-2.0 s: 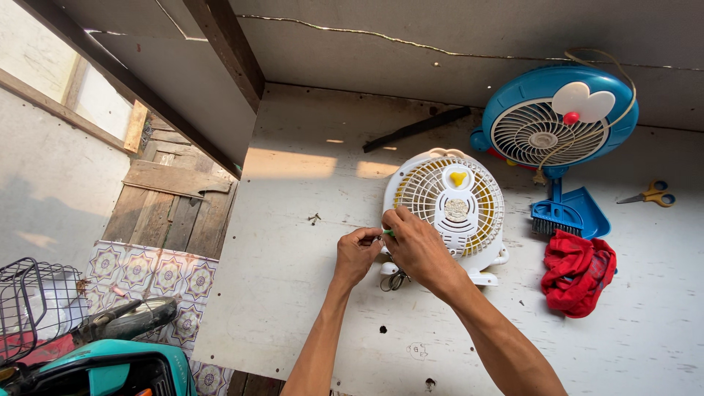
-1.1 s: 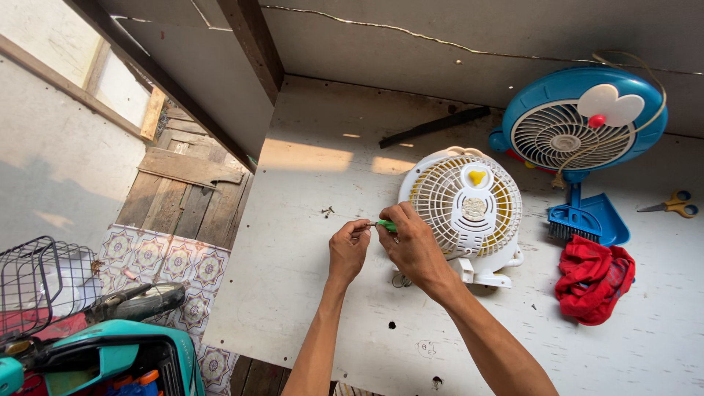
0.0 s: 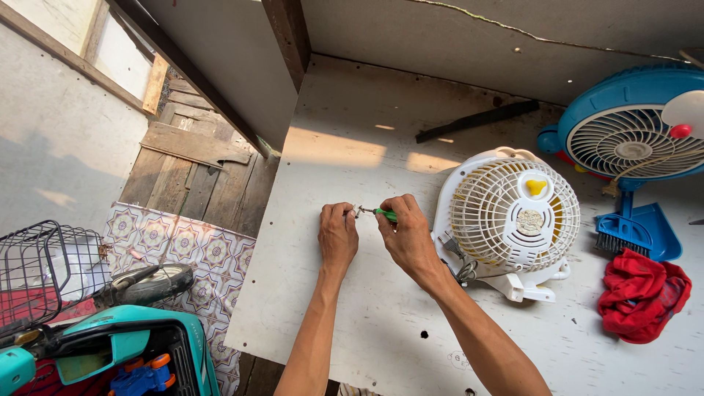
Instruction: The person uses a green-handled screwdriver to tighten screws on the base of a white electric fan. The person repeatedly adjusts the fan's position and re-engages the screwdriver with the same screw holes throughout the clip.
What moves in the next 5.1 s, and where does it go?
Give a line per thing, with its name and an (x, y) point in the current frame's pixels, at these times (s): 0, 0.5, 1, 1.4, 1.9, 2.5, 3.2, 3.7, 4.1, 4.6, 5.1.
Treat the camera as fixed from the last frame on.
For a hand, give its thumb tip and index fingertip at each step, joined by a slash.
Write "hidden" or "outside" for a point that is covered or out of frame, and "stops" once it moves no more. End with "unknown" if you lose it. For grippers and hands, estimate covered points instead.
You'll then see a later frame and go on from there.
green-handled screwdriver: (384, 213) (423, 215) (500, 226) (593, 240) (676, 248) outside (689, 278) (660, 277) (652, 277) (646, 274) (619, 268)
small metal screw: (355, 213) (386, 203) (445, 204) (519, 203) (586, 199) (628, 230) (596, 254) (581, 260) (573, 261) hidden hidden
left hand: (352, 213)/(350, 209) (387, 203)/(387, 191) (443, 203)/(444, 199) (517, 204)/(520, 193) (583, 203)/(587, 193) (625, 236)/(626, 226) (582, 254)/(601, 244) (574, 266)/(587, 249) (569, 268)/(578, 240) (565, 269)/(579, 238) (566, 271)/(585, 239)
right hand: (376, 215)/(383, 208) (414, 216)/(421, 209) (489, 224)/(498, 219) (585, 236)/(598, 229) (664, 241)/(683, 237) outside (680, 274)/(693, 256) (651, 273)/(660, 256) (645, 274)/(652, 258) (641, 273)/(645, 258) (617, 268)/(627, 269)

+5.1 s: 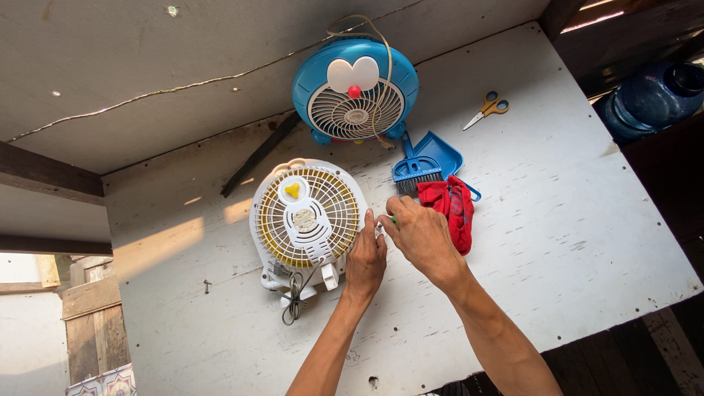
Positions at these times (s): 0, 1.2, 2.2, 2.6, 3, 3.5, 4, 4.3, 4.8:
green-handled screwdriver: (388, 220) (393, 217) (383, 215) (376, 214) (371, 211) stops
left hand: (381, 236)/(366, 208) (363, 238)/(350, 215) (354, 232)/(345, 197) (351, 229)/(339, 196) (351, 228)/(340, 197) (353, 228)/(345, 201) stops
right hand: (385, 222)/(396, 216) (384, 220)/(391, 206) (382, 223)/(384, 207) (370, 221)/(373, 209) (366, 214)/(370, 206) (368, 214)/(379, 208) stops

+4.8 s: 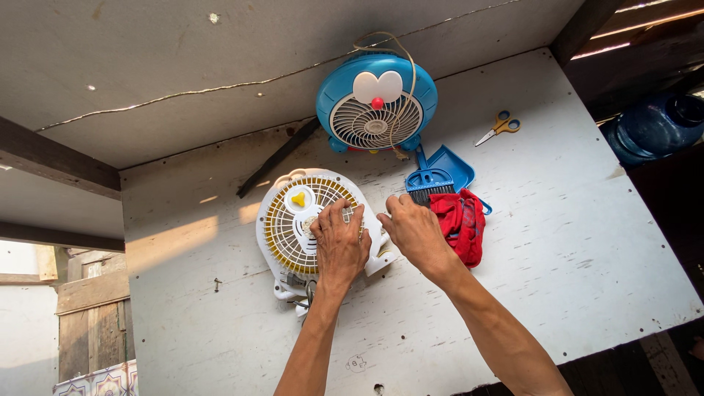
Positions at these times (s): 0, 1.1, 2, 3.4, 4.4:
green-handled screwdriver: (386, 221) (391, 218) (389, 222) (395, 215) (365, 166)
left hand: (367, 235)/(361, 208) (366, 235)/(359, 208) (366, 236)/(360, 209) (367, 232)/(359, 208) (329, 165)/(334, 168)
right hand: (381, 219)/(394, 215) (384, 220)/(388, 203) (380, 226)/(386, 208) (383, 215)/(393, 203) (353, 165)/(361, 156)

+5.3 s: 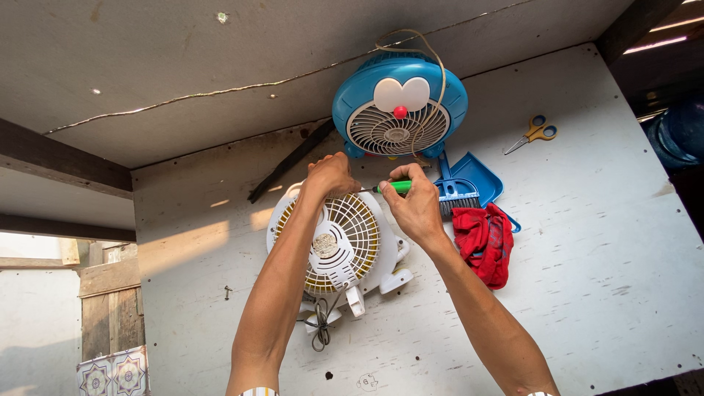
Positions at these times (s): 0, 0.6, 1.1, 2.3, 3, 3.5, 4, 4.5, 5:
green-handled screwdriver: (394, 187) (395, 186) (410, 186) (434, 180) (446, 203) (411, 251) (392, 277) (393, 286) (382, 290)
small metal screw: hidden hidden hidden hidden (402, 200) (382, 244) (369, 267) hidden hidden
left hand: (356, 192)/(345, 178) (355, 188)/(347, 188) (371, 193)/(371, 186) (386, 192)/(391, 181) (400, 192)/(402, 188) (380, 247)/(383, 243) (367, 264)/(379, 261) (337, 269)/(335, 247) (337, 263)/(325, 236)
right hand: (383, 184)/(393, 177) (384, 183)/(395, 174) (399, 183)/(414, 167) (424, 179)/(437, 165) (437, 200)/(457, 181) (399, 245)/(402, 228) (370, 273)/(372, 266) (376, 287)/(378, 285) (369, 292)/(368, 291)

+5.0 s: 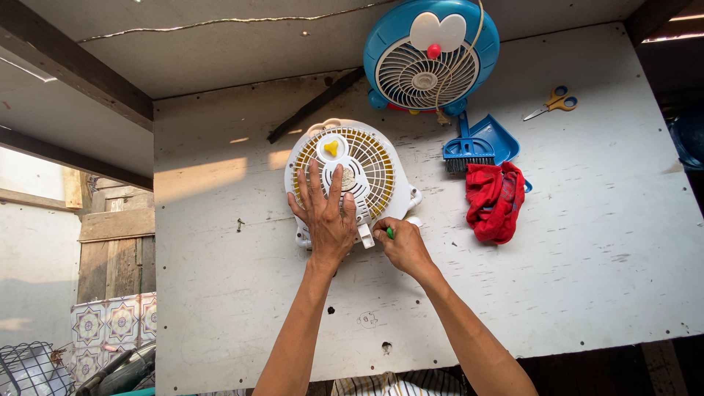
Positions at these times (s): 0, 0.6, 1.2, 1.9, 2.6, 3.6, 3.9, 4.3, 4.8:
green-handled screwdriver: (389, 233) (385, 228) (421, 226) (418, 229) (385, 225) (377, 226) stops
left hand: (351, 197)/(341, 169) (366, 203)/(368, 179) stops
right hand: (376, 234)/(375, 235) (378, 229)/(380, 230) (410, 214)/(412, 212) (407, 217)/(407, 217) (382, 230)/(388, 222) (369, 229)/(378, 219) (378, 228)/(377, 216) (382, 225)/(381, 211) (386, 231)/(376, 216)

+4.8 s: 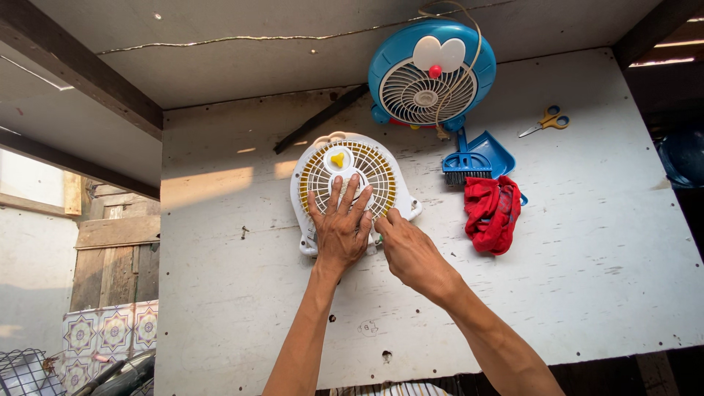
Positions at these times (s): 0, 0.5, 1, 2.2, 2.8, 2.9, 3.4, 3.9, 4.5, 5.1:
green-handled screwdriver: (381, 234) (387, 236) (398, 239) (254, 245) (249, 234) (250, 232) (270, 216) (346, 184) (429, 157) (438, 131)
small metal screw: hidden hidden hidden hidden (238, 241) (239, 239) (253, 215) (315, 174) (389, 146) (394, 129)
left hand: (370, 213)/(371, 189) (374, 231)/(379, 205) (374, 233)/(378, 211) (244, 253)/(234, 242) (245, 241)/(240, 235) (245, 240)/(241, 234) (259, 218)/(252, 207) (314, 179)/(312, 168) (383, 152)/(387, 139) (391, 135)/(398, 124)
right hand: (389, 242)/(380, 227) (390, 241)/(389, 231) (390, 243)/(392, 223) (243, 248)/(248, 239) (238, 236)/(243, 229) (239, 236)/(245, 229) (256, 221)/(262, 210) (333, 188)/(338, 175) (416, 159)/(424, 148) (426, 129)/(429, 122)

